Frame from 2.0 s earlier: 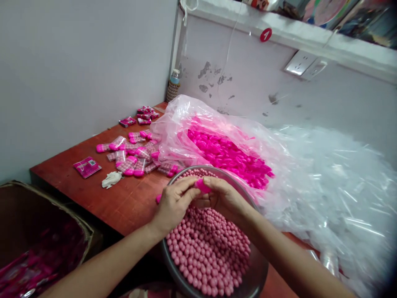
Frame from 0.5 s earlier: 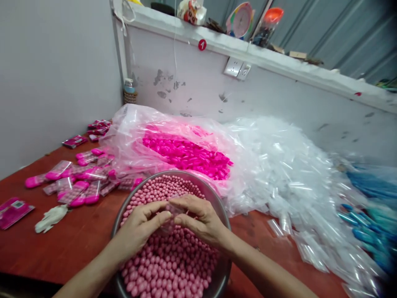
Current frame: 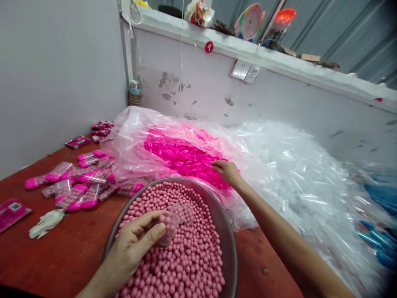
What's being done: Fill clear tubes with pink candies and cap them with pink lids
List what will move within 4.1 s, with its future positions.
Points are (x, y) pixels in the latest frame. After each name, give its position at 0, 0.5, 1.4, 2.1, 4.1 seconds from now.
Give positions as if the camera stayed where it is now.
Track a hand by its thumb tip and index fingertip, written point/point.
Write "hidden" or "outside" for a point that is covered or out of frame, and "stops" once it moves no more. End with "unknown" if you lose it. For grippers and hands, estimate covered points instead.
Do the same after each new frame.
clear tube of pink candies: (166, 229) (165, 225) (162, 222) (163, 222) (163, 226)
left hand: (164, 223)/(171, 215) (166, 229)/(170, 216) (166, 228)/(169, 214) (165, 229)/(168, 213) (163, 233)/(167, 217)
right hand: (213, 167)/(209, 166) (197, 161)/(193, 162) (179, 149)/(179, 145) (162, 153)/(159, 152) (184, 155)/(183, 155)

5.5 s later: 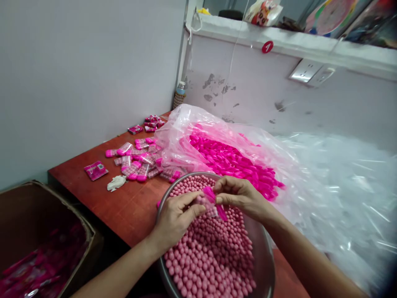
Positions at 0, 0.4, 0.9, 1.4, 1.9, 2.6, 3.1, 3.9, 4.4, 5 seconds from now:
clear tube of pink candies: (202, 204) (202, 205) (207, 222) (203, 205) (209, 216) (158, 132) (144, 171) stops
pink flip lid: (212, 197) (209, 200) (215, 221) (209, 197) (215, 213) (163, 124) (142, 178) stops
clear tube of pink candies: (215, 204) (215, 204) (215, 204) hidden hidden (214, 207) (216, 207) (219, 210) (208, 202) (205, 200)
left hand: (205, 205)/(210, 201) (205, 208)/(213, 203) (208, 223)/(217, 217) (201, 200)/(209, 190) (207, 210)/(217, 199) (163, 130)/(161, 123) (203, 186)/(203, 173) (222, 214)/(224, 209) (213, 202)/(214, 193) (210, 201)/(213, 198)
right hand: (216, 200)/(214, 193) (218, 211)/(209, 198) (223, 227)/(216, 224) (230, 215)/(222, 194) (216, 208)/(202, 204) (225, 201)/(222, 194) (214, 206)/(217, 207) (237, 210)/(229, 199) (255, 173)/(259, 175) (259, 176)/(257, 175)

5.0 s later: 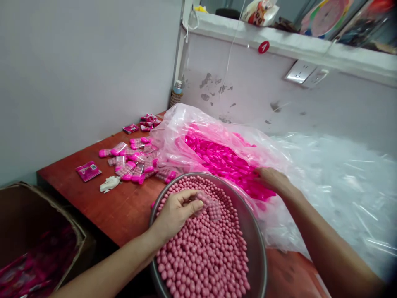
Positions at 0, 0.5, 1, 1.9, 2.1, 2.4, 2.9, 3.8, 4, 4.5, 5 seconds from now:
clear tube of pink candies: (198, 201) (201, 206) (201, 210) (199, 210) (195, 184) hidden hidden hidden hidden hidden hidden
pink flip lid: hidden (209, 203) (208, 209) (205, 205) (202, 179) hidden hidden hidden hidden hidden hidden
clear tube of pink candies: (214, 211) hidden hidden hidden hidden (215, 211) (211, 203) (208, 207) (209, 206) (205, 197) (204, 212)
pink flip lid: hidden hidden hidden hidden hidden hidden hidden hidden hidden (214, 178) (211, 208)
left hand: (204, 203)/(207, 200) (202, 207)/(210, 201) (202, 210)/(213, 204) (200, 206)/(210, 202) (192, 178)/(195, 168) (175, 152)/(169, 134) (211, 209)/(212, 194) (210, 209)/(214, 201) (209, 208)/(213, 201) (204, 199)/(209, 191) (204, 216)/(214, 218)
right hand: (254, 177)/(252, 175) (215, 211)/(207, 196) (215, 221)/(206, 204) (207, 199)/(197, 202) (219, 184)/(206, 184) (220, 205)/(220, 199) (216, 209)/(218, 204) (233, 163)/(231, 165) (225, 161)/(226, 162) (219, 186)/(214, 179) (215, 219)/(219, 221)

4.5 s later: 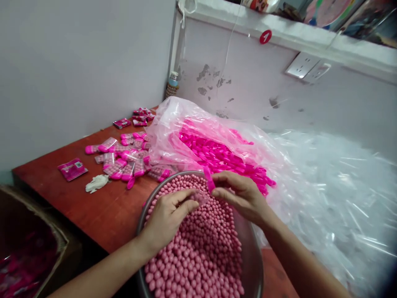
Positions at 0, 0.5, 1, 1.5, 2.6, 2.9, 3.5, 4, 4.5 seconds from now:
clear tube of pink candies: (198, 199) (197, 216) (198, 216) (188, 203) (185, 204) (192, 198) (195, 218) (191, 207) (190, 204)
pink flip lid: (209, 179) (205, 211) (207, 213) (193, 194) (188, 189) (199, 187) (205, 209) (199, 199) (195, 196)
left hand: (198, 202)/(204, 192) (197, 220)/(208, 223) (201, 216)/(209, 219) (191, 201)/(196, 200) (188, 196)/(191, 200) (196, 203)/(197, 189) (197, 203)/(207, 200) (198, 206)/(205, 198) (194, 198)/(198, 192)
right hand: (214, 188)/(209, 180) (209, 224)/(213, 227) (210, 223)/(201, 191) (186, 213)/(194, 184) (183, 209)/(189, 180) (192, 205)/(199, 179) (206, 198)/(197, 185) (203, 204)/(197, 184) (187, 213)/(195, 182)

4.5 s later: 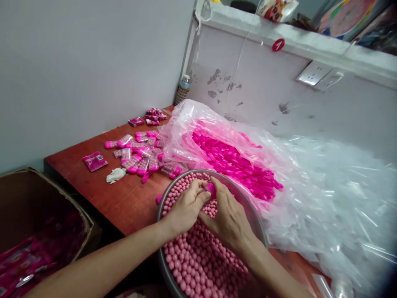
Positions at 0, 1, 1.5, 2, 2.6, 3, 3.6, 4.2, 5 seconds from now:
clear tube of pink candies: (205, 197) (199, 185) hidden hidden hidden hidden hidden hidden hidden
pink flip lid: (210, 190) (205, 174) hidden hidden hidden hidden hidden hidden hidden
empty clear tube: hidden hidden (335, 285) (323, 295) outside outside outside outside outside
left hand: (210, 191)/(213, 187) (200, 173)/(200, 169) unknown
right hand: (202, 205)/(211, 177) (206, 208)/(222, 171) (326, 273)/(332, 268) outside/(316, 287) outside outside outside outside outside

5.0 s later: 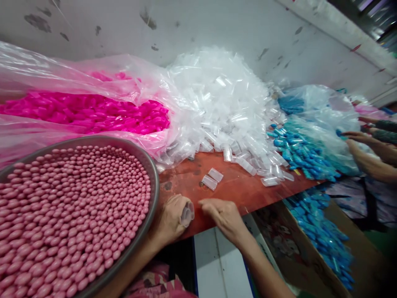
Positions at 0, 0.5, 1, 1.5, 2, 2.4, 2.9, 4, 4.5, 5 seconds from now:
empty clear tube: (185, 214) (194, 219) (188, 210) (185, 209) (187, 212) (184, 216) (182, 212) hidden (95, 172) (60, 178)
empty clear tube: (189, 215) (197, 217) (191, 209) (189, 207) (193, 215) (189, 225) (188, 217) hidden (98, 178) (65, 183)
empty clear tube: (209, 182) (201, 210) (194, 207) (192, 204) (199, 219) (191, 237) (188, 229) hidden (95, 188) (57, 192)
empty clear tube: (215, 175) (215, 175) (212, 176) (196, 202) (206, 222) (190, 247) (186, 241) hidden (92, 197) (51, 201)
metal bowl of pink candies: (69, 214) (69, 214) (69, 214) (69, 214) (69, 214) (69, 214) (69, 214) (69, 214) (69, 214) (90, 213)
left hand: (188, 212)/(192, 208) (194, 207)/(201, 204) (195, 208)/(195, 197) (196, 209)/(196, 196) (202, 232)/(195, 187) (194, 222)/(179, 180) (188, 222)/(186, 183) unknown
right hand: (204, 202)/(200, 204) (203, 198)/(200, 204) (213, 182)/(211, 173) (200, 208)/(194, 190) (200, 240)/(194, 197) (181, 258)/(183, 206) (176, 253)/(180, 206) unknown

